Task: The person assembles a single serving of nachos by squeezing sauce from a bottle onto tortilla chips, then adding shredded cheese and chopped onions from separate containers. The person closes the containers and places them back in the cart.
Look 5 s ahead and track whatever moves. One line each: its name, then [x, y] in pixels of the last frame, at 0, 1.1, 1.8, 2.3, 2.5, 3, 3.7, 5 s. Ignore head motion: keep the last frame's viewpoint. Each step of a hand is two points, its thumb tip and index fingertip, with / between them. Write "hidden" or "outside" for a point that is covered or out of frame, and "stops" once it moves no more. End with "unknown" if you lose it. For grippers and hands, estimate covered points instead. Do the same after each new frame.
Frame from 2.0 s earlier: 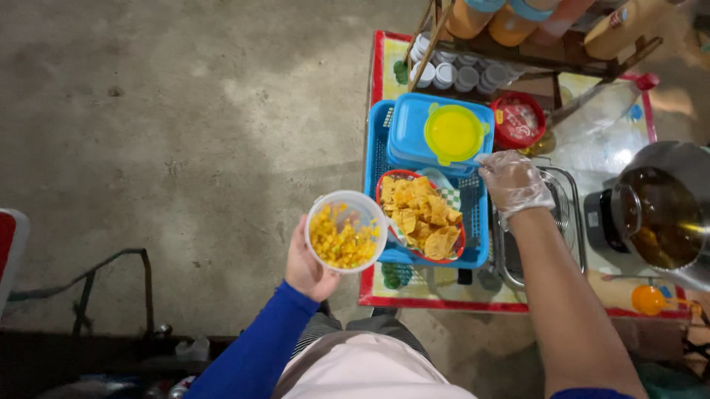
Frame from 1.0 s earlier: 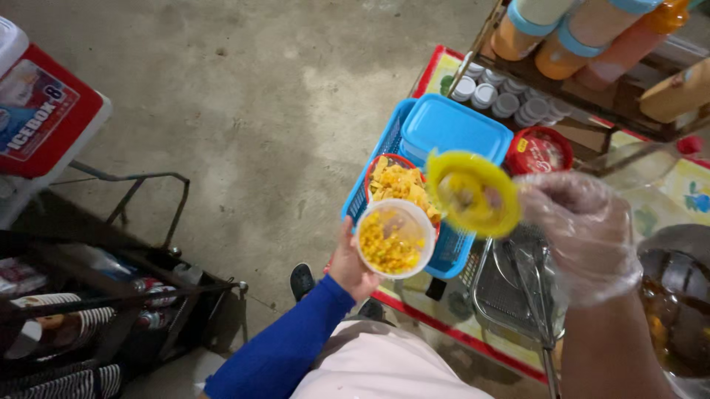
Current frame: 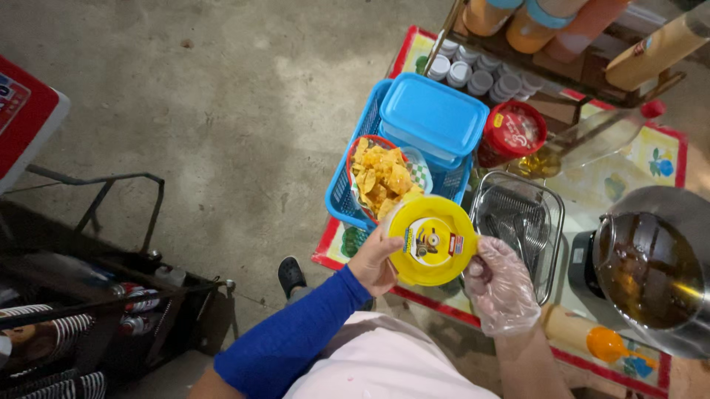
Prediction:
round clear tub of yellow cheese bits: [427, 244] [405, 256] [411, 313] [413, 322] [414, 316] [418, 303] [437, 290] [435, 269]
round yellow lid with cartoon sticker: [432, 241] [412, 253] [417, 319] [417, 328] [418, 319] [423, 300] [442, 288] [439, 266]
left hand: [402, 238]/[419, 200] [384, 238]/[409, 229] [408, 304]/[423, 272] [410, 314]/[424, 282] [402, 305]/[417, 271] [376, 297]/[400, 258] [398, 262]/[419, 243] [399, 248]/[400, 225]
right hand: [483, 242]/[478, 244] [464, 274]/[453, 239] [441, 305]/[445, 273] [444, 311]/[446, 293] [443, 295]/[441, 279] [458, 353]/[449, 263] [451, 346]/[480, 254] [501, 254]/[438, 236]

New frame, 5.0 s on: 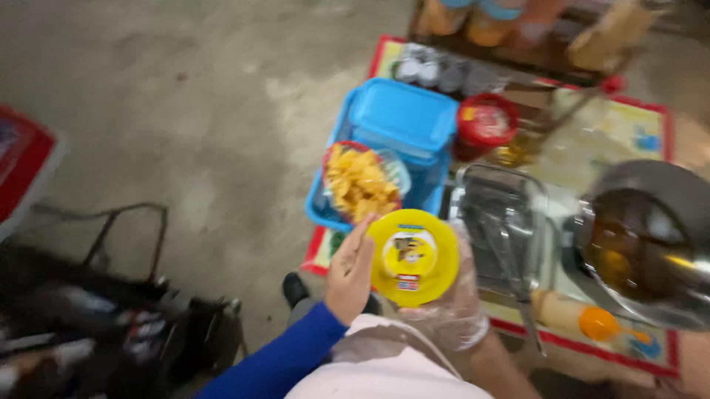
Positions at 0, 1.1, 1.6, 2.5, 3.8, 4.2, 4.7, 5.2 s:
round clear tub of yellow cheese bits: [410, 260] [465, 256] [439, 253] [445, 270] [423, 123] stops
round yellow lid with cartoon sticker: [412, 257] [473, 255] [449, 251] [449, 266] [424, 115] stops
red basket of tortilla chips: [361, 182] [361, 182] [361, 182] [361, 182] [372, 204] [374, 210] [368, 285] [370, 281]
left hand: [372, 243]/[373, 222] [451, 229]/[451, 204] [435, 269]/[425, 199] [419, 308]/[444, 232] [341, 172]/[345, 166] [337, 179]/[342, 178] [320, 269]/[321, 261] [331, 272]/[331, 264]
right hand: [457, 235]/[409, 228] [503, 318]/[529, 261] [475, 267]/[457, 244] [467, 285]/[458, 267] [424, 240]/[422, 234] [414, 250]/[413, 245] [423, 308]/[419, 303] [415, 287]/[410, 282]

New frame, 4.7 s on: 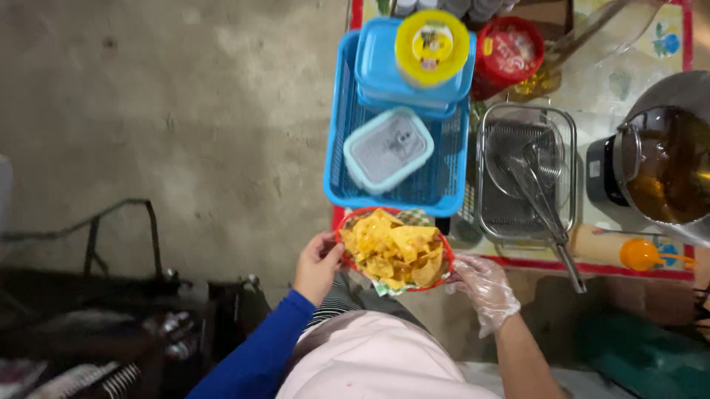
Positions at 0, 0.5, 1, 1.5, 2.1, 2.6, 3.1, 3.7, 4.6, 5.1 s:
teal-lidded container with dark contents: [388, 147] [388, 147] [388, 147] [388, 149] [368, 151] [365, 155] [389, 148] [417, 137] stops
clear container of chopped onions: [375, 186] [375, 186] [375, 186] [389, 172] [406, 156] [460, 175] [428, 171] [387, 167] [382, 165] [382, 156]
clear snap lid with teal rim: hidden hidden hidden hidden [408, 152] [461, 177] [428, 172] [387, 167] [382, 165] [390, 160]
left hand: [341, 244]/[340, 236] [350, 243]/[348, 234] [328, 213]/[324, 204] [381, 135]/[366, 125] [352, 141]/[346, 138] [355, 140]/[349, 134] [399, 131]/[396, 126] [368, 145]/[365, 136] [384, 120]/[371, 131] [373, 115]/[359, 113]
right hand: [455, 263]/[447, 257] [439, 241]/[432, 236] [452, 216]/[451, 206] [416, 177]/[414, 167] [400, 165]/[397, 167] [468, 189]/[483, 190] [445, 189]/[450, 178] [410, 158]/[410, 159] [395, 205]/[396, 212] [418, 196]/[416, 208]

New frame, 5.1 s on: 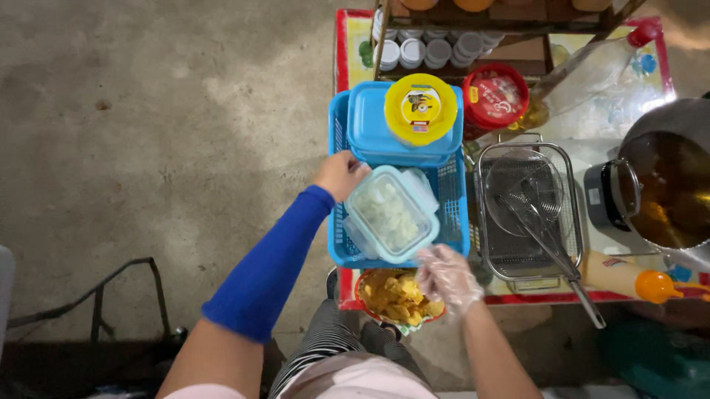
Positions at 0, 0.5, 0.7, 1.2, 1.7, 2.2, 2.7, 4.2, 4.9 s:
clear snap lid with teal rim: [392, 213] [486, 224] [424, 248] [243, 298] [246, 306] [255, 318] [251, 370] [221, 365] [232, 358]
left hand: [369, 170]/[355, 168] [409, 224]/[424, 227] [406, 265]/[411, 248] [246, 334]/[229, 311] [249, 337]/[232, 318] [257, 348]/[242, 329] outside/[238, 384] outside/[206, 374] [226, 394]/[218, 366]
right hand: [424, 248]/[423, 259] [499, 287]/[501, 271] [450, 309]/[442, 297] [400, 216]/[398, 207] [388, 220]/[378, 205] [395, 206]/[391, 199] [402, 263]/[396, 251] [404, 289]/[402, 279] [441, 291]/[442, 282]

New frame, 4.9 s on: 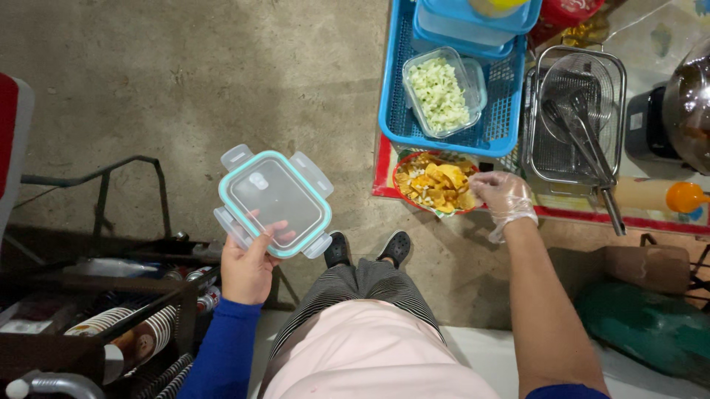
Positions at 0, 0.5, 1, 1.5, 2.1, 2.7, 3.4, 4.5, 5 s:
clear snap lid with teal rim: [274, 204] [282, 201] [279, 199] [273, 221] [280, 220] [277, 205] [265, 211] [280, 209] [285, 219]
left hand: [268, 233]/[258, 211] [274, 229]/[266, 207] [273, 227]/[262, 206] [271, 252]/[258, 233] [281, 250]/[265, 233] [271, 236]/[259, 215] [257, 242]/[247, 219] [275, 240]/[263, 219] [286, 252]/[271, 233]
right hand: [476, 187]/[476, 181] [480, 183]/[475, 177] [479, 174]/[476, 166] [424, 110]/[427, 77] [445, 89]/[442, 82] [457, 179]/[455, 166] [464, 181]/[458, 175] [484, 148]/[482, 137] [430, 122]/[430, 101]

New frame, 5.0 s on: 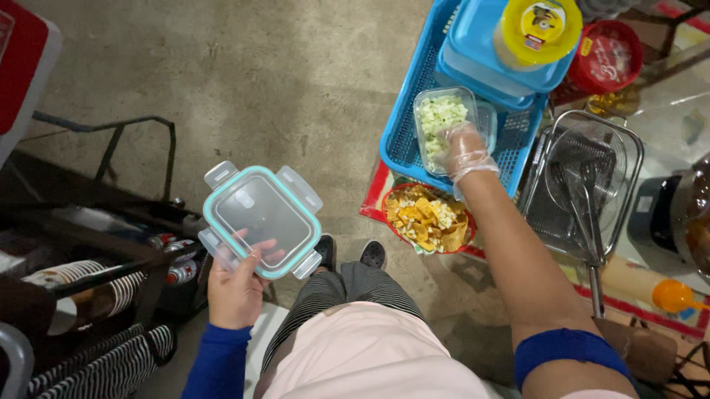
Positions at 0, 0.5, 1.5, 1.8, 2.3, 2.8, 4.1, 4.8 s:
clear snap lid with teal rim: [262, 222] [260, 217] [233, 215] [232, 215] [246, 212] [245, 214] [248, 228] [264, 207]
left hand: [254, 255]/[245, 231] [250, 250]/[243, 227] [219, 246]/[217, 220] [217, 246]/[213, 219] [229, 242]/[228, 215] [229, 245]/[228, 218] [242, 261]/[232, 240] [251, 238]/[247, 214]
right hand: [435, 156]/[439, 135] [455, 147]/[458, 137] [426, 219]/[428, 208] [459, 235]/[461, 226] [453, 242]/[457, 232] [462, 238]/[465, 230] [438, 125]/[437, 118] [464, 219]/[465, 212]

